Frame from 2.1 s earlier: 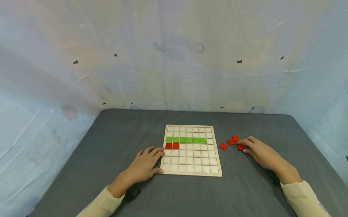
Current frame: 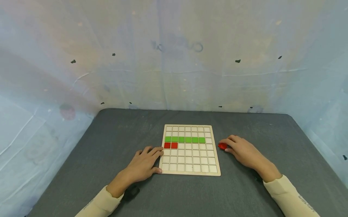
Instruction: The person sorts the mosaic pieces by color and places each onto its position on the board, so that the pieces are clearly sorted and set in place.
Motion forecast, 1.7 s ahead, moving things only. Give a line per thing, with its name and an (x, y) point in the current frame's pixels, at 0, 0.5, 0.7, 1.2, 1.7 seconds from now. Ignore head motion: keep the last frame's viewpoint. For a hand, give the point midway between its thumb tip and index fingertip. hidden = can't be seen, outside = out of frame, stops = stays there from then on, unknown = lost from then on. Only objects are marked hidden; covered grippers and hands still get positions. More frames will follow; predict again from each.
red square tile: (223, 146) (219, 146) (216, 147) (214, 146) (207, 145)
right hand: (220, 148) (216, 148) (213, 148) (211, 148) (204, 148)

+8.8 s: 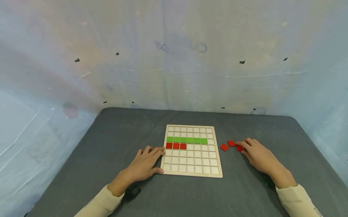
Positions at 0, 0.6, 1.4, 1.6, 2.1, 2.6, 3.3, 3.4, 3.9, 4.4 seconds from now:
red square tile: (240, 148) (240, 148) (241, 149) (241, 148) (240, 147) (237, 148) (232, 149) (231, 149) (226, 148) (220, 147)
right hand: (237, 149) (237, 150) (238, 151) (238, 150) (237, 149) (234, 150) (229, 151) (229, 151) (223, 150) (217, 149)

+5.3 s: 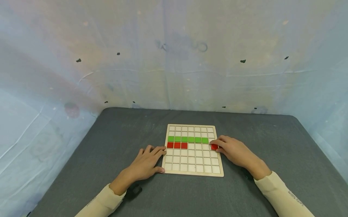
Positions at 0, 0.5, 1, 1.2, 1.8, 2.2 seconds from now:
red square tile: (214, 147) (211, 147) (209, 147) (209, 147) (205, 147) (200, 146)
right hand: (211, 149) (209, 149) (206, 149) (206, 149) (201, 149) (197, 148)

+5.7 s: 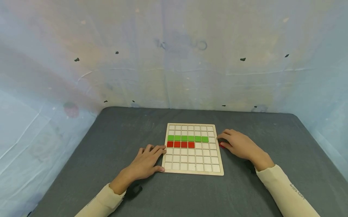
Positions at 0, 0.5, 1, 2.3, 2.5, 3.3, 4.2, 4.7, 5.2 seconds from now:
right hand: (217, 142) (231, 144) (232, 146) (232, 148) (233, 148) (232, 147) (231, 147) (228, 147) (226, 146)

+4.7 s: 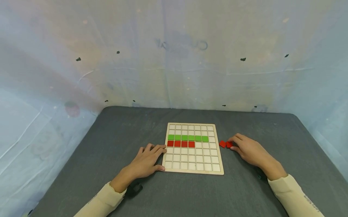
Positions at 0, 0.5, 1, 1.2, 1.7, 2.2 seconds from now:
red square tile: (229, 145) (227, 144) (222, 145) (220, 144) (216, 144) (212, 144)
right hand: (228, 146) (226, 146) (220, 146) (218, 146) (214, 146) (210, 146)

